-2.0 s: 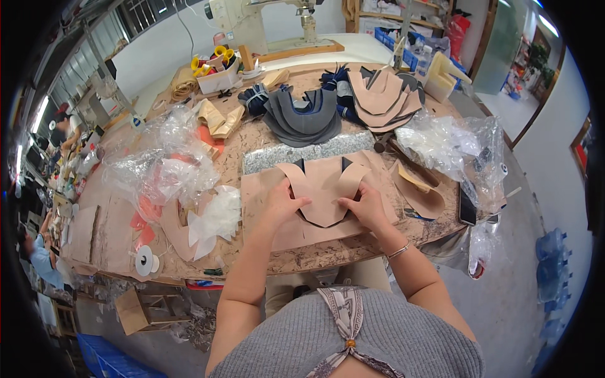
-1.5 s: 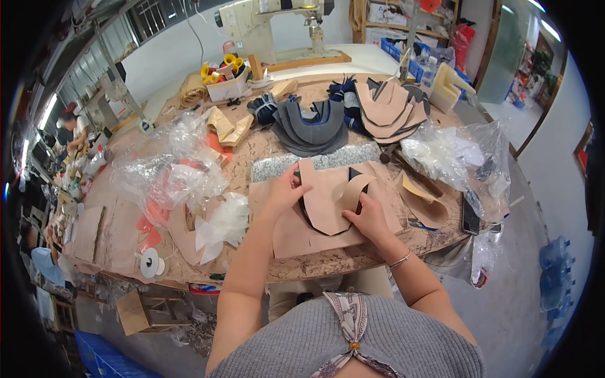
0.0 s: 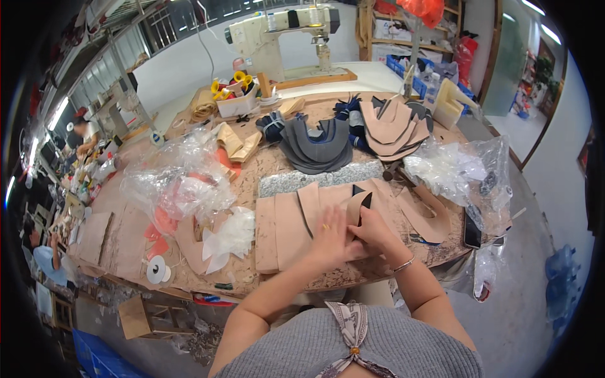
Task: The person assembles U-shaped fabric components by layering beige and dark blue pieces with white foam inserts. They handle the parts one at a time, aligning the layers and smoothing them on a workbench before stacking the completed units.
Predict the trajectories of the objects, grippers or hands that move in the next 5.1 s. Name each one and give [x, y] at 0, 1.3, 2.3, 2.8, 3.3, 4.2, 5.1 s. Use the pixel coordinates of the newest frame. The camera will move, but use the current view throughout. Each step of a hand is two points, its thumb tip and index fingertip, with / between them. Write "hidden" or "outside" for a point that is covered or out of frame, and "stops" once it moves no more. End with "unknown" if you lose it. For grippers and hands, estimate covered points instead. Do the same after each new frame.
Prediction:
beige U-shaped fabric piece: [319, 217] [325, 225] [320, 227] [332, 242] [356, 198] [385, 136] [385, 136]
dark blue U-shaped fabric piece: [308, 227] [310, 231] [309, 228] [301, 238] [291, 195] hidden hidden
dark grey-blue U-shaped fabric piece: [318, 149] [318, 149] [318, 149] [318, 149] [318, 149] [314, 146] [340, 238]
left hand: [358, 246]/[336, 210] [369, 271]/[356, 228] [364, 273]/[350, 236] [325, 258]/[327, 250] [273, 201]/[272, 191] [336, 155]/[321, 141] [350, 269]/[338, 243]
right hand: [352, 226]/[357, 214] [343, 227]/[349, 201] [291, 179]/[294, 166] [373, 239]/[380, 223] [370, 248]/[374, 234] [369, 247]/[373, 235] [373, 241]/[376, 230]

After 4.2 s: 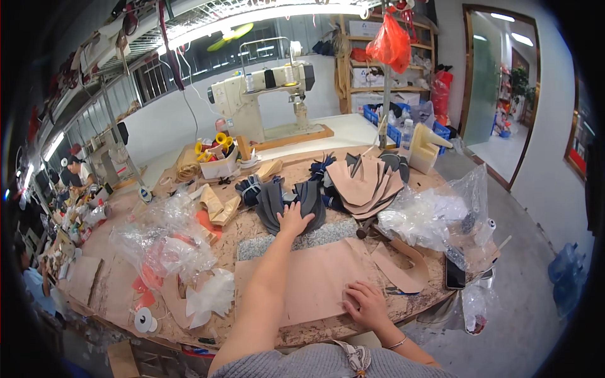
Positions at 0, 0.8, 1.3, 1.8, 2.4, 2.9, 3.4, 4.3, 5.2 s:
dark grey-blue U-shaped fabric piece: [291, 208] [315, 298] [304, 303] [310, 308] stops
bunch of white foam inserts: [211, 295] [211, 295] [211, 295] [211, 295] [215, 285] [209, 297] [212, 294] [219, 315] [268, 275]
beige fabric cutout: hidden hidden hidden hidden hidden hidden [213, 325] [183, 325] [257, 307]
left hand: [312, 216]/[298, 203] [328, 324]/[314, 301] [331, 323]/[319, 302] [237, 310]/[224, 300] [216, 303]/[204, 298] [205, 307]/[191, 300] [209, 302]/[197, 299] [178, 318]/[188, 297] [240, 291]/[241, 282]
right hand: [346, 303]/[349, 292] [349, 297]/[352, 286] [348, 296]/[350, 286] [303, 300]/[300, 292] [211, 292]/[213, 291] [212, 290]/[211, 281] [224, 293]/[221, 275] [237, 293]/[235, 279] [275, 266]/[261, 262]

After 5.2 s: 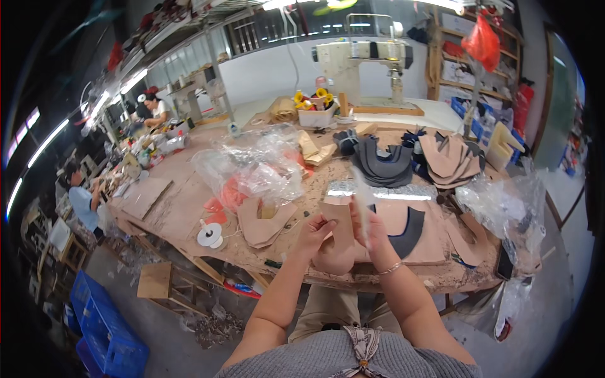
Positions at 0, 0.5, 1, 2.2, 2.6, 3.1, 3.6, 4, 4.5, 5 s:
bunch of white foam inserts: [361, 208] [387, 215] [340, 230] [373, 240] [357, 207] [359, 222] stops
single white foam insert: hidden hidden hidden [419, 225] [492, 225] [465, 241] [409, 261] [414, 247] [406, 240] [405, 238]
beige fabric cutout: [336, 241] [252, 201] [264, 222] stops
left hand: [326, 221]/[329, 214] [253, 183]/[253, 182] [315, 206]/[318, 204] [345, 240]/[347, 233] [342, 216]/[342, 210] [311, 215]/[310, 211] [391, 286]/[396, 266] [385, 244]/[388, 245] [388, 245]/[383, 233] [386, 246]/[383, 235]
right hand: [366, 204]/[355, 197] [381, 211]/[366, 203] [364, 217]/[371, 200] [423, 232]/[420, 232] [495, 241]/[490, 237] [475, 257]/[469, 254] [401, 272]/[400, 267] [403, 263]/[404, 252] [401, 247]/[411, 237] [400, 249]/[412, 238]

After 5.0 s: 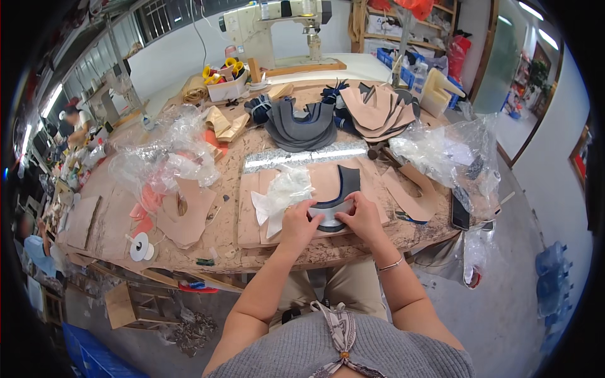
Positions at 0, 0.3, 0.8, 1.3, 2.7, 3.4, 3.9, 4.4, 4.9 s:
bunch of white foam inserts: [283, 195] [283, 195] [265, 168] [261, 172] stops
single white foam insert: [330, 216] [329, 218] [331, 228] [330, 225] [320, 238] stops
beige U-shaped fabric piece: [416, 202] [416, 202] [416, 202] [416, 202] [410, 197] [369, 209] [367, 248] [460, 218] [379, 223]
beige piece with yellow backing: hidden hidden hidden hidden [402, 179] [351, 179] [334, 199] [328, 143] [300, 132]
left hand: [320, 215]/[314, 204] [309, 215]/[307, 199] [276, 191]/[274, 175] [358, 256]/[344, 216] [349, 251]/[338, 221] [356, 209]/[363, 203] [358, 218]/[356, 214] [299, 138]/[312, 138] [341, 230]/[364, 244]
right hand: [337, 215]/[348, 201] [338, 213]/[349, 198] [344, 218]/[352, 204] [355, 204]/[361, 196] [412, 192]/[415, 188] [366, 230]/[372, 206] [368, 214]/[361, 210] [477, 203]/[471, 200] [395, 197]/[389, 191]

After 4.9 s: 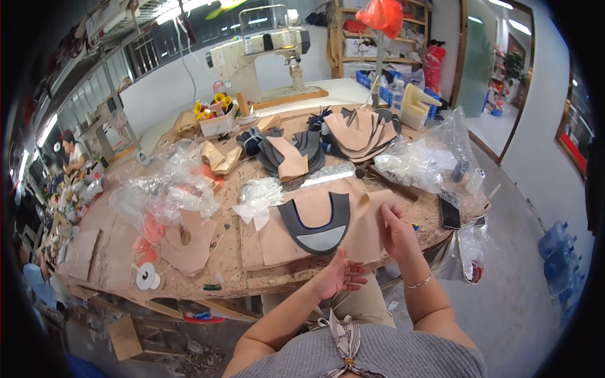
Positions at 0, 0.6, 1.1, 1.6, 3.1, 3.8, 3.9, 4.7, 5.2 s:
dark grey-blue U-shaped fabric piece: [316, 230] [316, 230] [316, 230] [316, 230] [316, 230] [316, 230] [316, 230] [294, 212] [308, 244]
beige U-shaped fabric piece: [369, 225] [319, 225] [320, 233] [316, 231] [319, 217] [314, 223] [315, 222] [324, 222] [324, 223]
left hand: [338, 245]/[362, 255] [304, 223]/[299, 216] [305, 233]/[295, 224] [290, 206]/[285, 191] [350, 258]/[336, 225] [364, 254]/[344, 218] [363, 260]/[343, 223] [329, 244]/[309, 224] [321, 194]/[299, 180]
right hand: [385, 207]/[378, 203] [335, 220]/[338, 209] [334, 229]/[339, 219] [334, 233]/[344, 221] [340, 195]/[342, 195] [334, 216]/[335, 202] [332, 219]/[333, 203] [326, 260]/[324, 235] [319, 261]/[320, 234]

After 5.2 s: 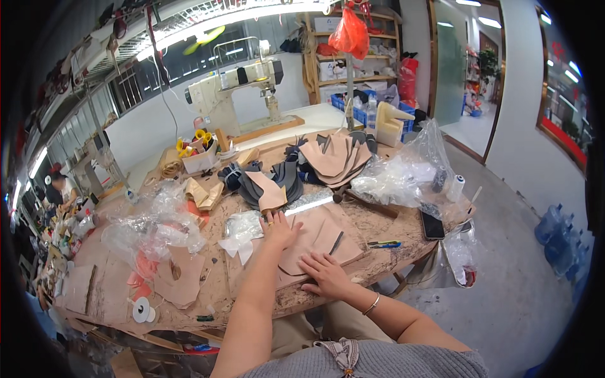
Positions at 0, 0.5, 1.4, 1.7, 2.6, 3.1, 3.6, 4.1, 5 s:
dark grey-blue U-shaped fabric piece: [291, 273] [328, 167] hidden hidden hidden hidden hidden hidden hidden
beige U-shaped fabric piece: [304, 251] [338, 169] [334, 163] stops
beige piece with yellow backing: [269, 191] [269, 191] [273, 184] [351, 168] [377, 201] stops
dark grey-blue U-shaped fabric piece: [288, 181] [288, 181] [288, 181] [288, 181] [271, 188] [281, 175] [298, 264] [297, 264] [289, 260]
left hand: [300, 223]/[278, 212] [293, 224]/[293, 222] [302, 230]/[300, 225] [294, 211]/[289, 205] [278, 204]/[274, 198] [282, 190]/[285, 181] [289, 284]/[286, 274] [297, 286]/[299, 282] [238, 249]/[218, 237]
right hand: [304, 288]/[302, 262] [352, 164]/[348, 159] [282, 182]/[284, 176] [361, 166]/[362, 164] [322, 257]/[323, 246] [317, 261]/[317, 253] [319, 261]/[319, 254] [319, 261]/[318, 253] [292, 260]/[291, 255]

